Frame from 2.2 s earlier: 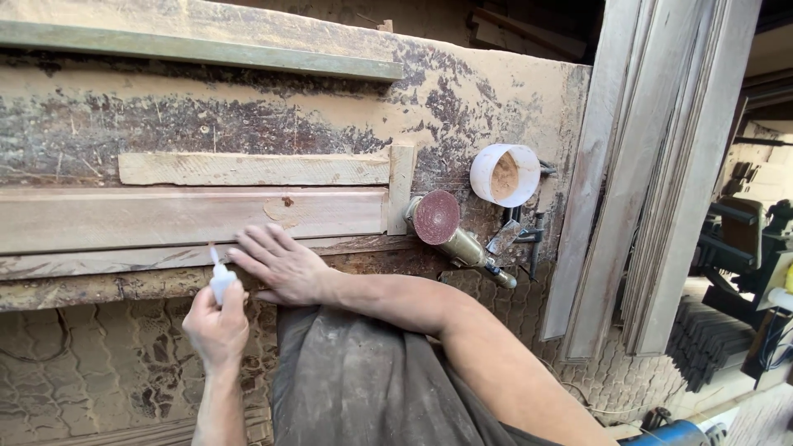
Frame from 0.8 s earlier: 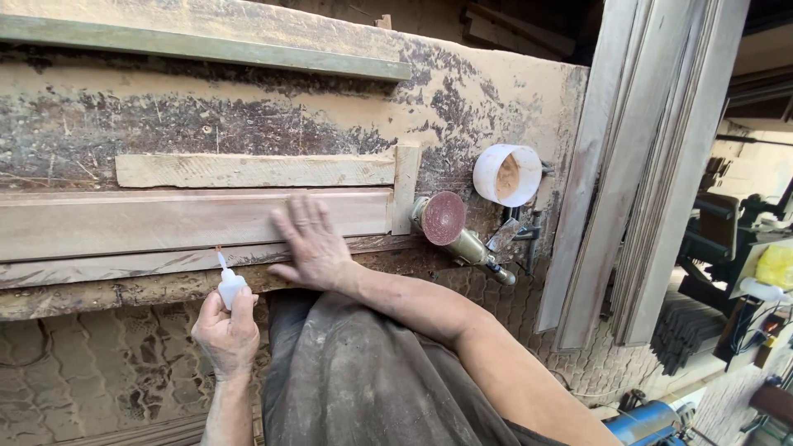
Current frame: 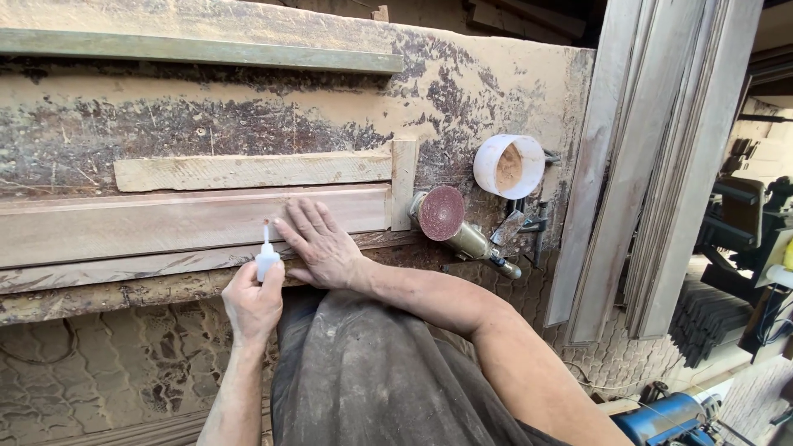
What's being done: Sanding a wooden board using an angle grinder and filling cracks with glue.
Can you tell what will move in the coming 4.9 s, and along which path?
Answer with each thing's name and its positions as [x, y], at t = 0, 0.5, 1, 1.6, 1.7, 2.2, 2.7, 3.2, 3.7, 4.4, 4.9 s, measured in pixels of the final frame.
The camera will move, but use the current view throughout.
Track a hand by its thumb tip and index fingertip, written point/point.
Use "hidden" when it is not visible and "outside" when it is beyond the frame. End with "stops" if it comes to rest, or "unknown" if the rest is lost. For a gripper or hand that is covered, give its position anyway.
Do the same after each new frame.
small white glue bottle: [268, 261] [287, 243] [287, 240] [286, 242] [287, 241] [342, 261] [507, 273] [589, 165] [576, 176] stops
angle grinder with sanding disc: [465, 238] [465, 238] [465, 238] [465, 238] [465, 238] [465, 238] [465, 238] [465, 238] [449, 198] [234, 405] [58, 395]
left hand: [280, 265]/[275, 272] [294, 246]/[290, 263] [296, 245]/[294, 259] [292, 247]/[292, 261] [294, 247]/[292, 261] [343, 269]/[330, 261] [456, 290]/[448, 249] [399, 291]/[384, 279] [327, 350]/[311, 340] [224, 422]/[217, 421] [166, 395]/[119, 377]
right hand: [295, 276]/[277, 223] [365, 291]/[364, 261] [355, 289]/[354, 258] [357, 286]/[356, 256] [357, 285]/[357, 255] [359, 288]/[352, 256] [490, 275]/[491, 251] [574, 165]/[599, 157] [432, 224]/[452, 185] [236, 403]/[218, 384] outside/[7, 442]

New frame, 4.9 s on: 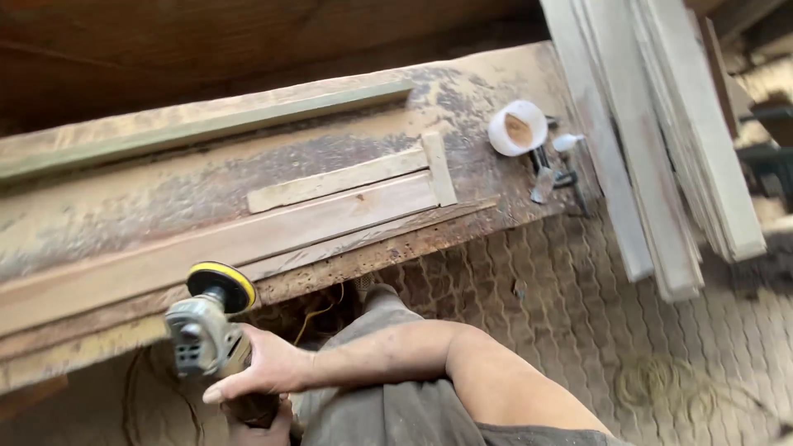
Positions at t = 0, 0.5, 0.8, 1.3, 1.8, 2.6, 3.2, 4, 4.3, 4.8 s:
angle grinder with sanding disc: [223, 357] [237, 305] [229, 303] [338, 252] [305, 270] [389, 238] [320, 251] [274, 267] [370, 248] [296, 270]
left hand: [283, 402]/[248, 391] [238, 372]/[252, 369] [237, 369]/[253, 377] [332, 315]/[337, 331] [310, 334]/[323, 350] [378, 290]/[377, 300] [316, 305]/[314, 321] [270, 330]/[282, 352] [357, 303]/[357, 318] [293, 324]/[294, 346]
right hand: [219, 395]/[209, 347] [225, 304]/[222, 294] [227, 301]/[223, 290] [332, 258]/[331, 249] [310, 270]/[311, 264] [386, 243]/[384, 236] [305, 262]/[311, 252] [267, 282]/[276, 268] [364, 257]/[365, 247] [279, 279]/[291, 265]

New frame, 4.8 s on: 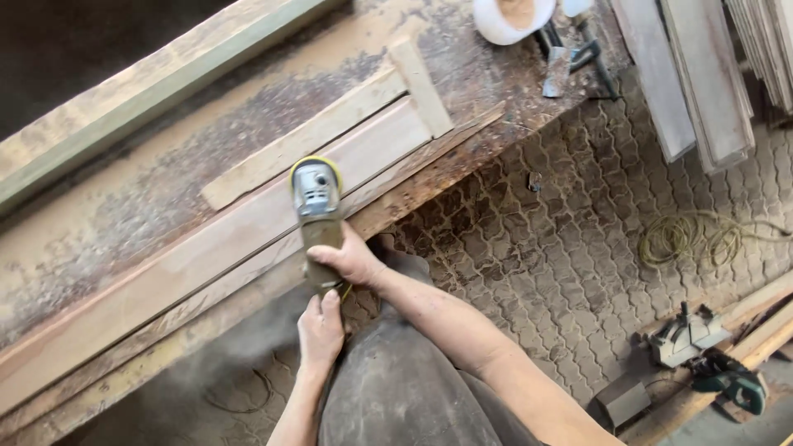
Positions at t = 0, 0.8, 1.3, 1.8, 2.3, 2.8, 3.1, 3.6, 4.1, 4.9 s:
angle grinder with sanding disc: [321, 229] [339, 233] [427, 196] [217, 300] [288, 284] [414, 196] [310, 226] [131, 325] [59, 384] [129, 334]
left hand: [332, 288]/[338, 306] [344, 297]/[353, 309] [422, 253]/[414, 265] [249, 358]/[270, 366] [306, 348]/[310, 347] [406, 254]/[397, 269] [312, 292]/[319, 300] [162, 384]/[190, 382] [119, 426]/[157, 427] [174, 387]/[204, 393]
right hand: [306, 250]/[315, 226] [334, 259]/[336, 235] [412, 208]/[417, 198] [204, 338]/[224, 295] [278, 316]/[289, 281] [399, 213]/[405, 202] [299, 257]/[305, 234] [110, 365]/[125, 328] [21, 434]/[68, 379] [94, 380]/[112, 341]

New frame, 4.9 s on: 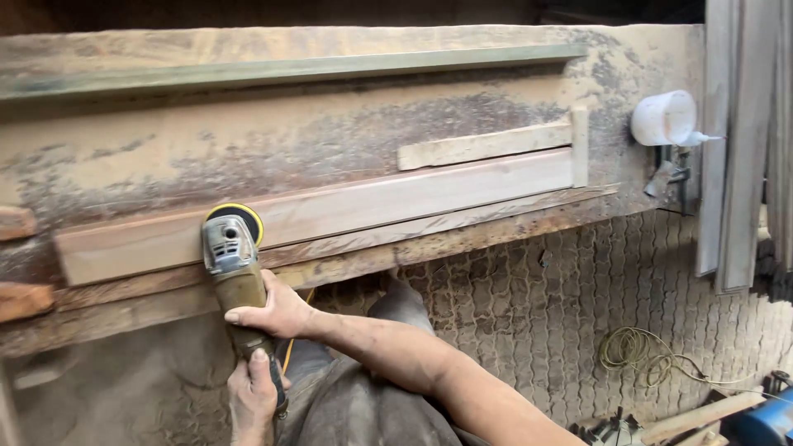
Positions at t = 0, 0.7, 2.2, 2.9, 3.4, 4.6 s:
angle grinder with sanding disc: [239, 285] [514, 216] [175, 326] [342, 264] [258, 302] [275, 288]
left hand: [254, 354]/[273, 370] [511, 265]/[481, 276] [211, 394]/[238, 398] [340, 333]/[342, 340] [285, 368]/[307, 380] [286, 363]/[295, 370]
right hand: [233, 319]/[235, 286] [499, 228]/[494, 220] [164, 360]/[184, 322] [332, 289]/[335, 265] [261, 329]/[271, 294] [260, 324]/[263, 286]

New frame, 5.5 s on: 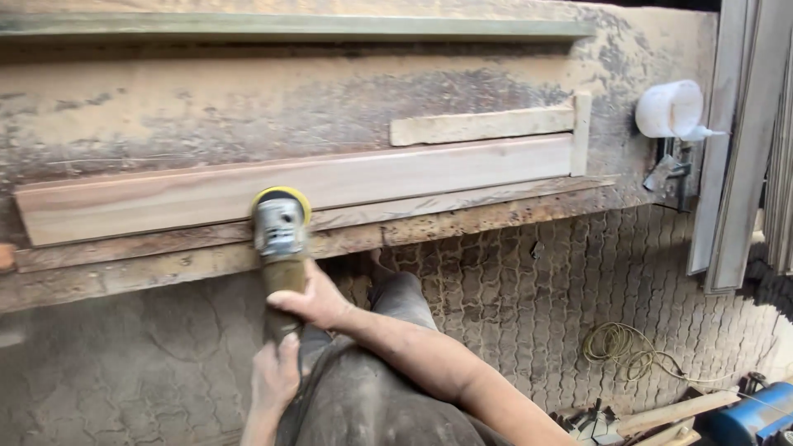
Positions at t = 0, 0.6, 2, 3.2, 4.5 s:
angle grinder with sanding disc: [284, 269] [397, 245] [412, 254] [254, 286] [119, 315]
left hand: [291, 341]/[297, 357] [386, 311]/[370, 319] [410, 318]/[403, 320] [272, 356]/[282, 366] [168, 376]/[202, 376]
right hand: [276, 302]/[282, 266] [382, 274]/[381, 261] [415, 282]/[406, 262] [232, 331]/[241, 296] [89, 365]/[114, 320]

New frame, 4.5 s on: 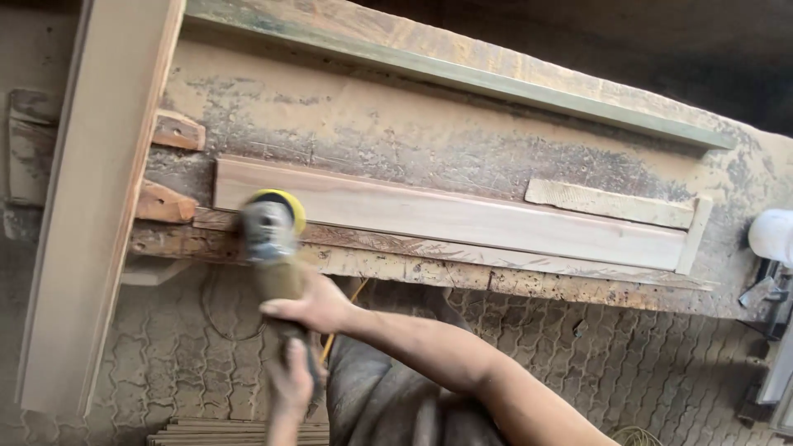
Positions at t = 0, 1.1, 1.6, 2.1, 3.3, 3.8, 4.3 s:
angle grinder with sanding disc: [278, 270] [586, 280] [572, 290] [245, 279] outside [704, 414] [635, 348]
long pale wooden board: [446, 216] [446, 216] [446, 216] [446, 216] [497, 212] [473, 258] [336, 207]
left hand: [295, 340]/[313, 349] [545, 336]/[533, 342] [567, 349]/[532, 350] [265, 339]/[285, 341] [528, 233]/[492, 192] [569, 266]/[526, 263] [310, 293]/[285, 298]
right hand: [267, 310]/[274, 274] [588, 304]/[569, 289] [550, 308]/[546, 290] [249, 322]/[261, 294] outside [684, 418]/[684, 395] [613, 358]/[608, 331]

